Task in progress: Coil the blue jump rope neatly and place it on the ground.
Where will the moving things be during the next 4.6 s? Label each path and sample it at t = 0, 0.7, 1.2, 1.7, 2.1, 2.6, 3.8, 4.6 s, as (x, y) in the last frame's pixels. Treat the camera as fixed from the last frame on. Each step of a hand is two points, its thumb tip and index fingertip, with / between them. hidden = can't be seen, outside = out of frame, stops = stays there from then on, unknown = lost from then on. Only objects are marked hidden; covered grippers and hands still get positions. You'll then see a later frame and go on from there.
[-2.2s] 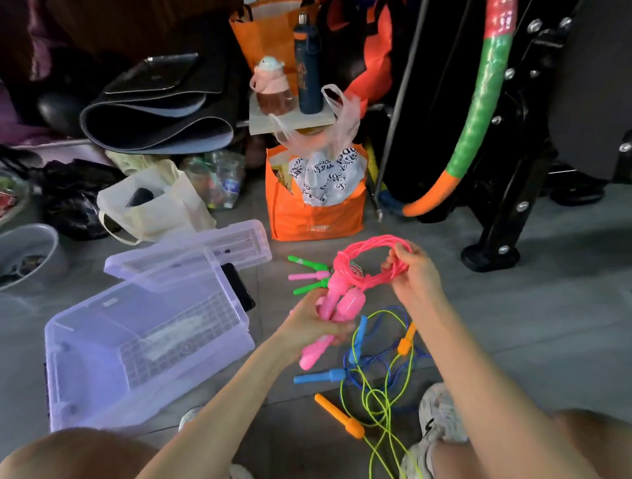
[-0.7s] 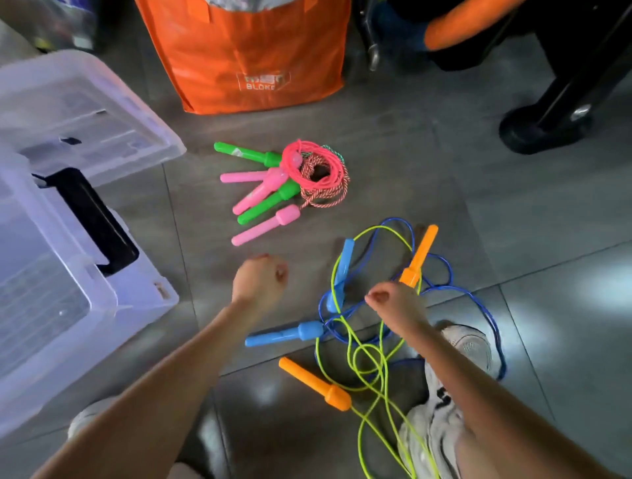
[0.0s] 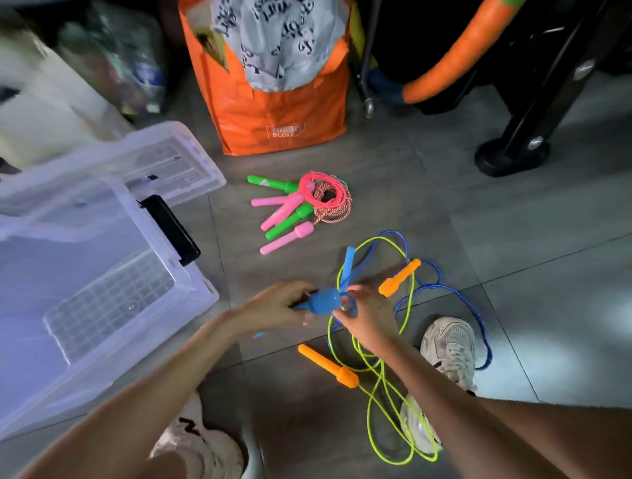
blue jump rope: (341, 296) hidden hidden hidden outside (99, 228) hidden hidden
yellow jump rope with orange handles: (375, 360) hidden hidden outside hidden hidden hidden hidden

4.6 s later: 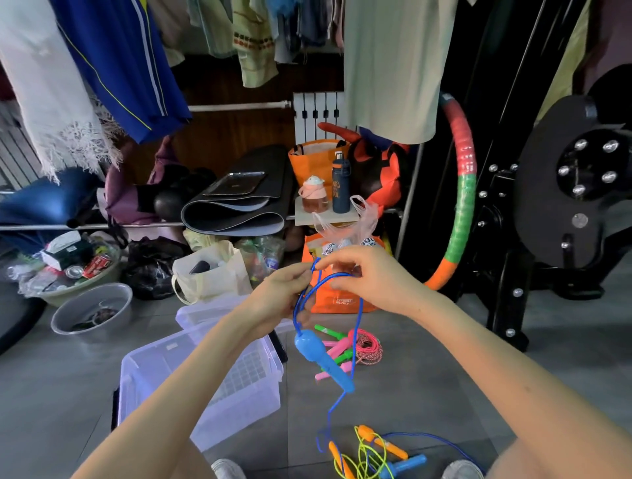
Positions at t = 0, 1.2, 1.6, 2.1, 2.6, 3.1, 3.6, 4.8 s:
blue jump rope: (314, 291) (294, 278) (279, 282) (297, 286) (309, 293) (291, 298) (310, 274) (289, 290)
left hand: (312, 272)/(329, 277) (293, 269)/(308, 262) (282, 265)/(299, 250) (303, 270)/(315, 265) (319, 284)/(340, 273) (290, 288)/(314, 283) (310, 255)/(328, 251) (289, 253)/(297, 265)
right hand: (330, 279)/(314, 268) (379, 238)/(373, 240) (371, 343)/(362, 331) (328, 299)/(317, 298) (374, 284)/(371, 281) (400, 237)/(400, 249) (376, 170)/(378, 177) (315, 305)/(313, 310)

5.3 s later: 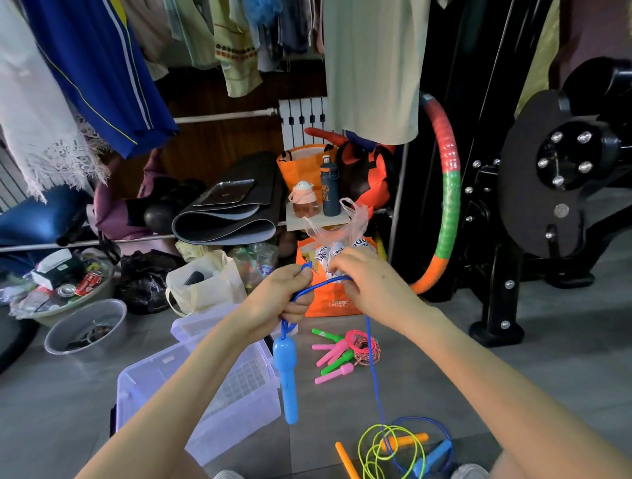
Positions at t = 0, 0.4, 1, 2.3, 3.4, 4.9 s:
blue jump rope: (296, 298) (293, 302) (295, 305) (271, 293) (307, 323) (272, 285)
left hand: (310, 270)/(300, 286) (292, 265)/(291, 278) (294, 276)/(299, 291) (265, 262)/(270, 268) (311, 301)/(313, 309) (252, 263)/(251, 266)
right hand: (348, 281)/(333, 275) (357, 306)/(359, 318) (345, 238)/(342, 239) (353, 266)/(357, 268) (312, 283)/(315, 283) (395, 318)/(390, 323)

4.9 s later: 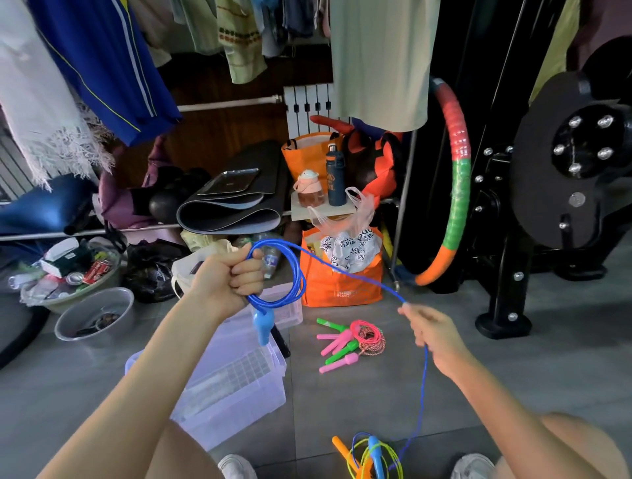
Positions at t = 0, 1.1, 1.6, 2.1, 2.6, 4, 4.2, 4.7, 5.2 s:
blue jump rope: (276, 274) (278, 286) (293, 300) (321, 312) (325, 320) (283, 303) (289, 302) (305, 289) (293, 296)
left hand: (256, 250)/(255, 253) (263, 261)/(268, 271) (292, 279)/(300, 303) (312, 283)/(302, 297) (321, 292)/(317, 307) (280, 274)/(275, 284) (283, 270)/(282, 283) (300, 254)/(295, 263) (278, 268)/(286, 274)
right hand: (402, 309)/(397, 313) (343, 357)/(355, 357) (305, 305)/(300, 307) (322, 283)/(314, 268) (330, 275)/(332, 305) (395, 230)/(397, 239) (377, 304)/(371, 284) (347, 337)/(352, 351) (385, 277)/(384, 287)

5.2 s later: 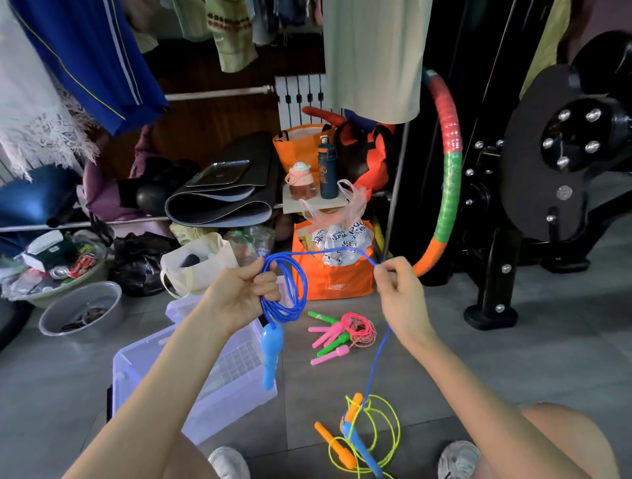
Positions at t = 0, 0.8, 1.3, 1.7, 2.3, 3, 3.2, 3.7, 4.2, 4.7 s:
blue jump rope: (283, 287) (293, 292) (307, 294) (294, 305) (331, 318) (318, 296) (318, 291) (315, 303) (316, 294) (293, 265)
yellow jump rope with orange handles: (363, 435) (363, 435) (363, 435) (387, 425) (340, 389) (362, 416) (362, 416) (362, 416) (362, 416) (343, 412)
left hand: (268, 259)/(275, 266) (289, 269)/(297, 290) (299, 260)/(300, 275) (292, 280)/(301, 296) (320, 295)/(320, 306) (306, 266)/(311, 277) (303, 267)/(302, 277) (285, 252)/(322, 278) (301, 250)/(314, 275) (269, 221)/(278, 245)
right hand: (375, 268)/(375, 279) (312, 306)/(296, 306) (353, 311)/(349, 312) (340, 262)/(333, 282) (340, 222)/(345, 241) (349, 269)/(319, 292) (336, 274)/(325, 287) (330, 269)/(333, 294) (328, 261)/(326, 284) (349, 344)/(346, 357)

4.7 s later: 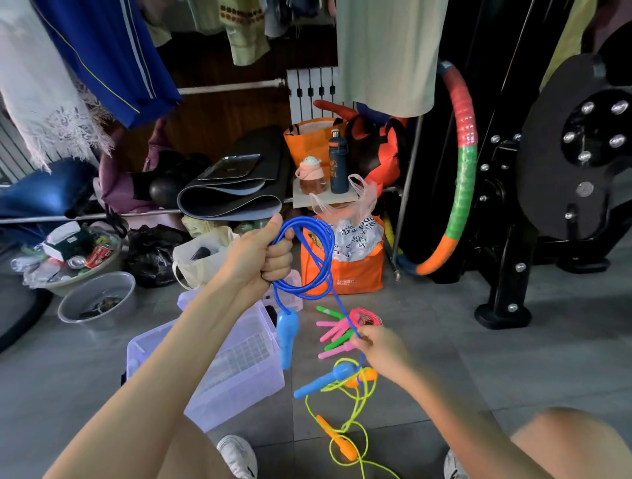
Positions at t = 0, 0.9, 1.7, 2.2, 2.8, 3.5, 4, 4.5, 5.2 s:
blue jump rope: (302, 259) (313, 302) (328, 320) (314, 303) (309, 312) (299, 305) (304, 294) (331, 287) (325, 287)
yellow jump rope with orange handles: (351, 405) (374, 332) (370, 323) (382, 326) (378, 332) (370, 316) (367, 330) (357, 335) (357, 337)
left hand: (280, 214)/(288, 238) (321, 281)/(313, 294) (351, 292)/(331, 308) (325, 273)/(298, 280) (322, 282)/(297, 281) (322, 283)/(294, 289) (327, 274)/(298, 280) (352, 282)/(322, 285) (348, 290)/(325, 287)
right hand: (357, 339)/(354, 351) (371, 235)/(361, 239) (353, 272)/(355, 267) (356, 316)/(368, 308) (378, 332)/(373, 303) (391, 289)/(388, 276) (424, 288)/(429, 288) (362, 315)/(364, 298) (360, 288)/(360, 296)

